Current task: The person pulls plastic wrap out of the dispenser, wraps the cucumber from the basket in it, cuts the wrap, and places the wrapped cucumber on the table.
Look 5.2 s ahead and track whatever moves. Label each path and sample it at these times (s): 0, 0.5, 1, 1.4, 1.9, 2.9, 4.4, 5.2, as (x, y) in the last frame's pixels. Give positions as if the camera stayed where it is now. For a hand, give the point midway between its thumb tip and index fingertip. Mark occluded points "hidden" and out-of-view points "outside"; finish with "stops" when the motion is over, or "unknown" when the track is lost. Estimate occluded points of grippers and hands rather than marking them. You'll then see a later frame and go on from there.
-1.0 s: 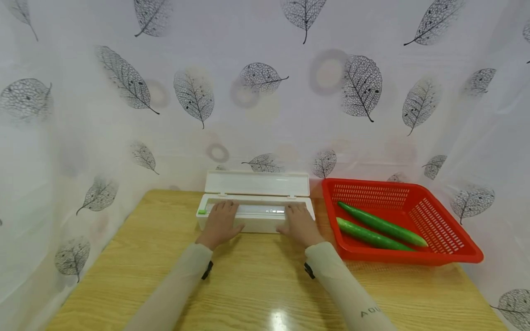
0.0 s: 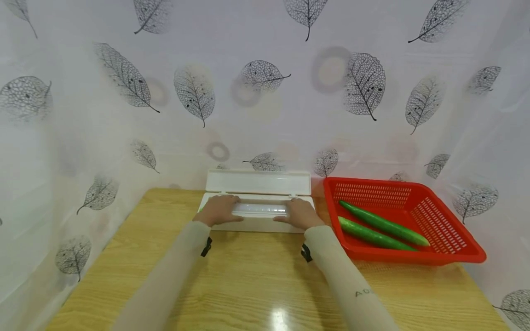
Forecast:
clear plastic wrap: (259, 209) (261, 207) (260, 206) (258, 204) (259, 202) (259, 198) (259, 196) (259, 192)
left hand: (241, 211) (237, 206) (226, 206) (220, 202) (220, 199) (218, 191) (211, 192) (210, 183)
right hand: (279, 215) (292, 208) (294, 204) (295, 202) (296, 198) (300, 190) (304, 182) (307, 179)

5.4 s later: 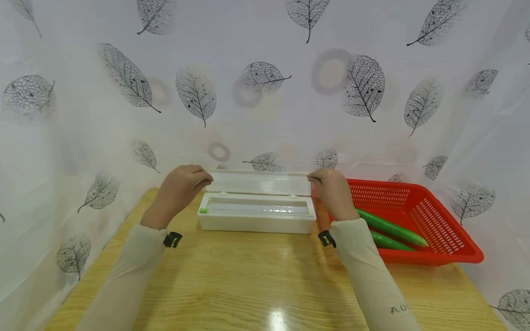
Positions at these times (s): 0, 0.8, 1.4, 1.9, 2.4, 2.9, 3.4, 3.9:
clear plastic wrap: (260, 192) (260, 190) (260, 192) (259, 212) (257, 236) (257, 246) stops
left hand: (210, 182) (206, 179) (201, 184) (197, 224) (200, 281) (206, 290) (211, 288) (211, 283)
right hand: (309, 179) (314, 177) (317, 180) (317, 212) (311, 267) (309, 286) (302, 289) (299, 277)

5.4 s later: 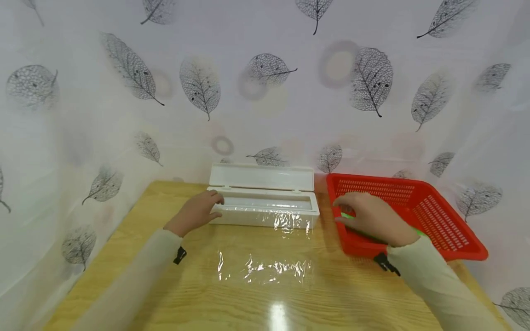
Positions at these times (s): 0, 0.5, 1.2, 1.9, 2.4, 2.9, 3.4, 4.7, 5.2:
dark green cucumber: (387, 221) (387, 221) (385, 220) (386, 220) (392, 209) (394, 197) (358, 192) (292, 215) (277, 220)
left hand: (221, 212) (223, 211) (223, 211) (223, 210) (224, 211) (224, 208) (253, 196) (281, 218) (257, 227)
right hand: (335, 217) (379, 203) (381, 220) (383, 222) (391, 212) (392, 200) (360, 197) (299, 220) (302, 222)

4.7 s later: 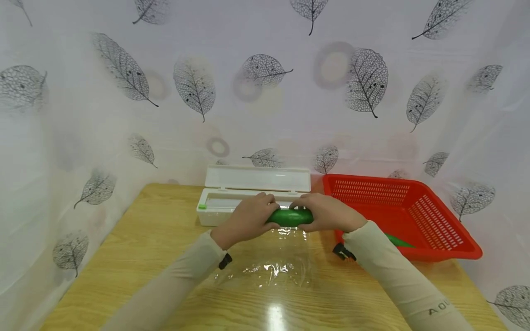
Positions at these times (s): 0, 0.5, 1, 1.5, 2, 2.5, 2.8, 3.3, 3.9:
dark green cucumber: (289, 217) (274, 222) (268, 245) (266, 261) stops
left hand: (278, 220) (253, 229) (246, 249) (245, 264) (245, 269) (249, 268) (252, 268) stops
right hand: (296, 221) (298, 224) (292, 249) (295, 264) (297, 269) (297, 269) (300, 269) stops

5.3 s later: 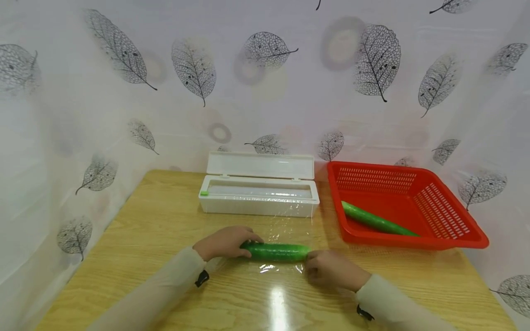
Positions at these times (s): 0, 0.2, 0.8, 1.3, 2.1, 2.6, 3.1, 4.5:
left hand: (257, 251) (257, 251) (257, 251) (257, 251) (266, 258) (268, 254) (269, 253) (271, 248)
right hand: (308, 278) (308, 279) (307, 263) (304, 251) (303, 249) (304, 248) (302, 247) (278, 249)

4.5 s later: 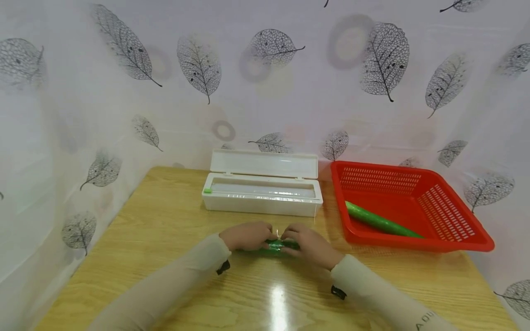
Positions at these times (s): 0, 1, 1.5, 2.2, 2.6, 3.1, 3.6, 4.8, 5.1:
left hand: (274, 247) (232, 252) (225, 252) (230, 239) (231, 238) (243, 227) (261, 247) (259, 232) (258, 226)
right hand: (281, 248) (278, 249) (279, 249) (279, 249) (279, 248) (279, 247) (279, 244) (264, 245) (264, 241)

